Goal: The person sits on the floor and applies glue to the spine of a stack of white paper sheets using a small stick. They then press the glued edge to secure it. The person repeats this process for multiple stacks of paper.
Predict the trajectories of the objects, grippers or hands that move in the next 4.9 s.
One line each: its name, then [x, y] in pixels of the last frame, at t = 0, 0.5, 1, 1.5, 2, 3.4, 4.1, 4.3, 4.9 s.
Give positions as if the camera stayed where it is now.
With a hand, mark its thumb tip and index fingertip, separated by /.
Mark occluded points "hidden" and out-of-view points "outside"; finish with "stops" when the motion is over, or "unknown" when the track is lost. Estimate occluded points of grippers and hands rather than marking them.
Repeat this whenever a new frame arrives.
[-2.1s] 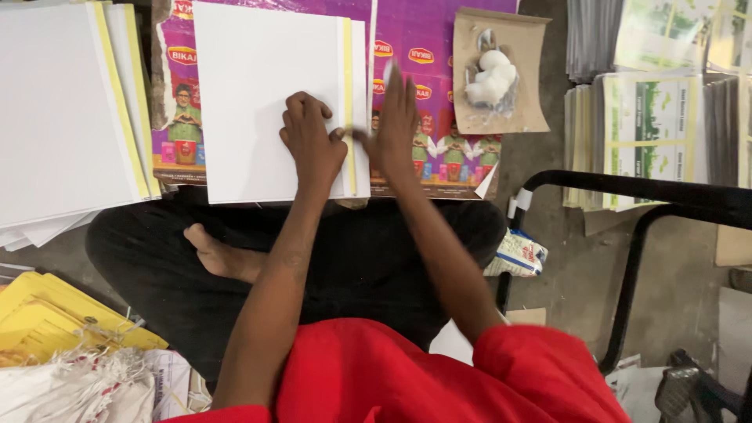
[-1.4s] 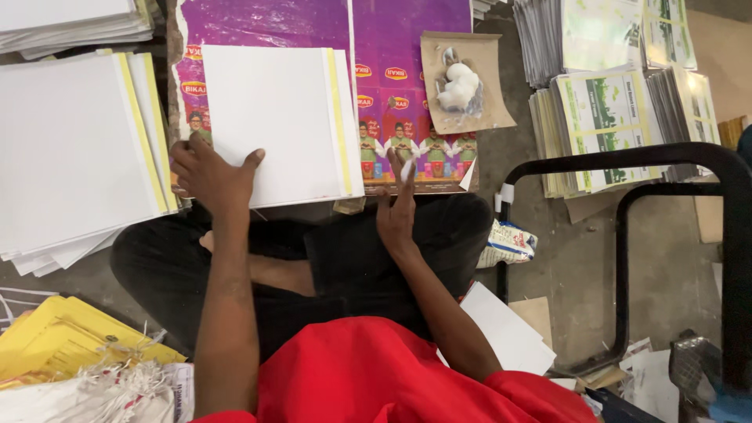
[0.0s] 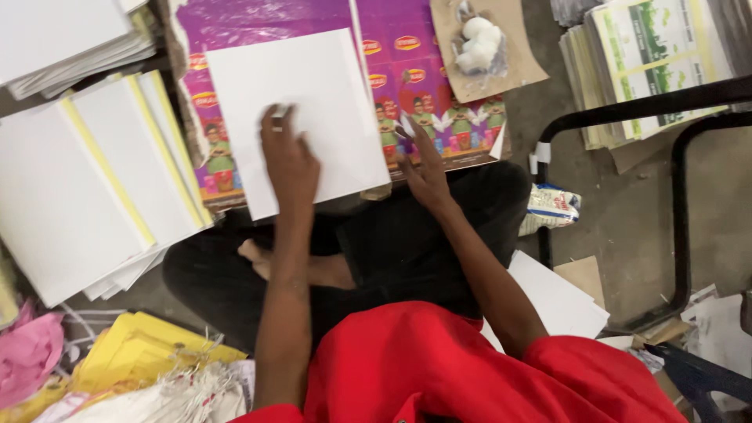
left hand: [300, 140]/[292, 111] [338, 136]/[342, 112] [335, 136]/[339, 113] [336, 127]/[337, 112] [372, 131]/[334, 118] [343, 136]/[338, 119] [343, 125]/[341, 116] [348, 119]/[341, 117] [356, 129]/[345, 132]
right hand: [396, 156]/[407, 119] [356, 64]/[348, 29] [373, 105]/[351, 85] [391, 218]/[370, 180] [403, 174]/[413, 137] [372, 134]/[404, 95] [363, 148]/[394, 102] [365, 158]/[398, 115] [377, 147]/[410, 112]

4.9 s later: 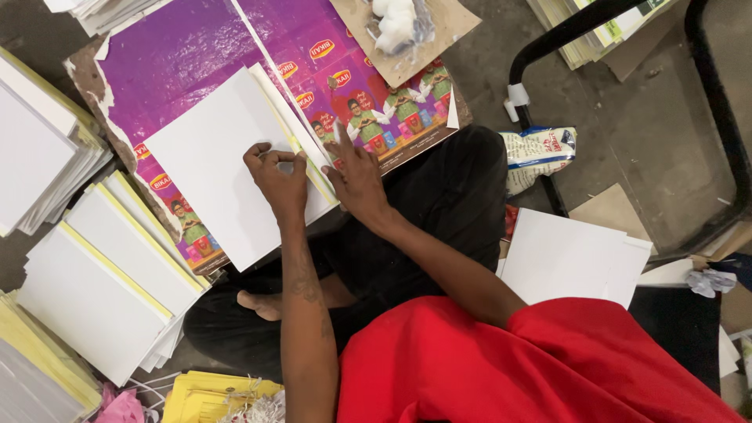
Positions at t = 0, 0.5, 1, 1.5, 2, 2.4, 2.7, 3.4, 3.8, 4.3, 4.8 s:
thin set of white paper sheets: [237, 168] [237, 165] [241, 161] [243, 161] [240, 165] [245, 170] [247, 166] [247, 121] [344, 77] outside outside
left hand: [304, 155]/[295, 162] [300, 153]/[294, 163] [298, 150]/[293, 161] [297, 150]/[292, 159] [297, 149]/[292, 158] [278, 151]/[287, 151] [260, 155]/[267, 146] [243, 209]/[234, 193] [264, 234]/[266, 209] [322, 225]/[335, 202] [344, 230]/[357, 214]
right hand: [325, 169]/[341, 123] [315, 190]/[321, 141] [317, 197]/[331, 146] [318, 194]/[332, 151] [311, 182]/[324, 126] [316, 164]/[336, 114] [317, 161]/[343, 112] [332, 147]/[356, 74] [528, 101]/[563, 35] outside outside

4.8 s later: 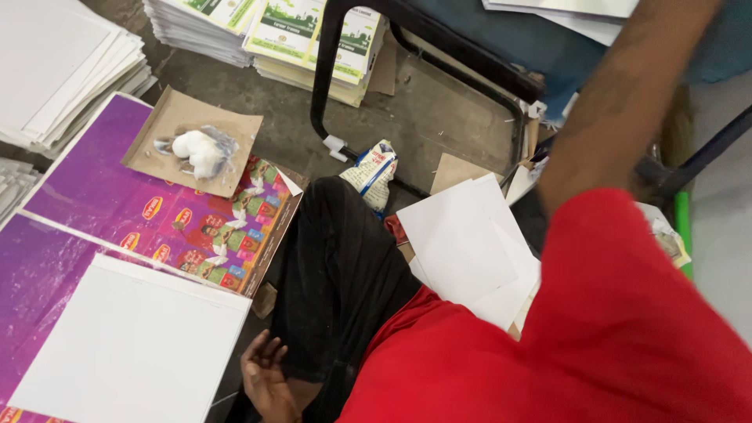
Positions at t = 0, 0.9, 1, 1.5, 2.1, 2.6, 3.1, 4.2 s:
thin set of white paper sheets: [431, 114] [409, 247] [418, 274] [456, 218] [500, 258] [445, 267] stops
left hand: [247, 367]/[258, 338] [294, 340]/[306, 318] [301, 337]/[311, 318] [303, 334]/[304, 312] [303, 341]/[303, 319] [274, 352]/[268, 341] [153, 319]/[149, 319] [151, 322]/[148, 323]
right hand: [499, 51]/[532, 22] [503, 153]/[534, 83] [468, 176]/[475, 111] [523, 211]/[553, 172] [549, 219]/[566, 181] [476, 210]/[476, 188] [229, 279]/[200, 250] [224, 269]/[182, 277]

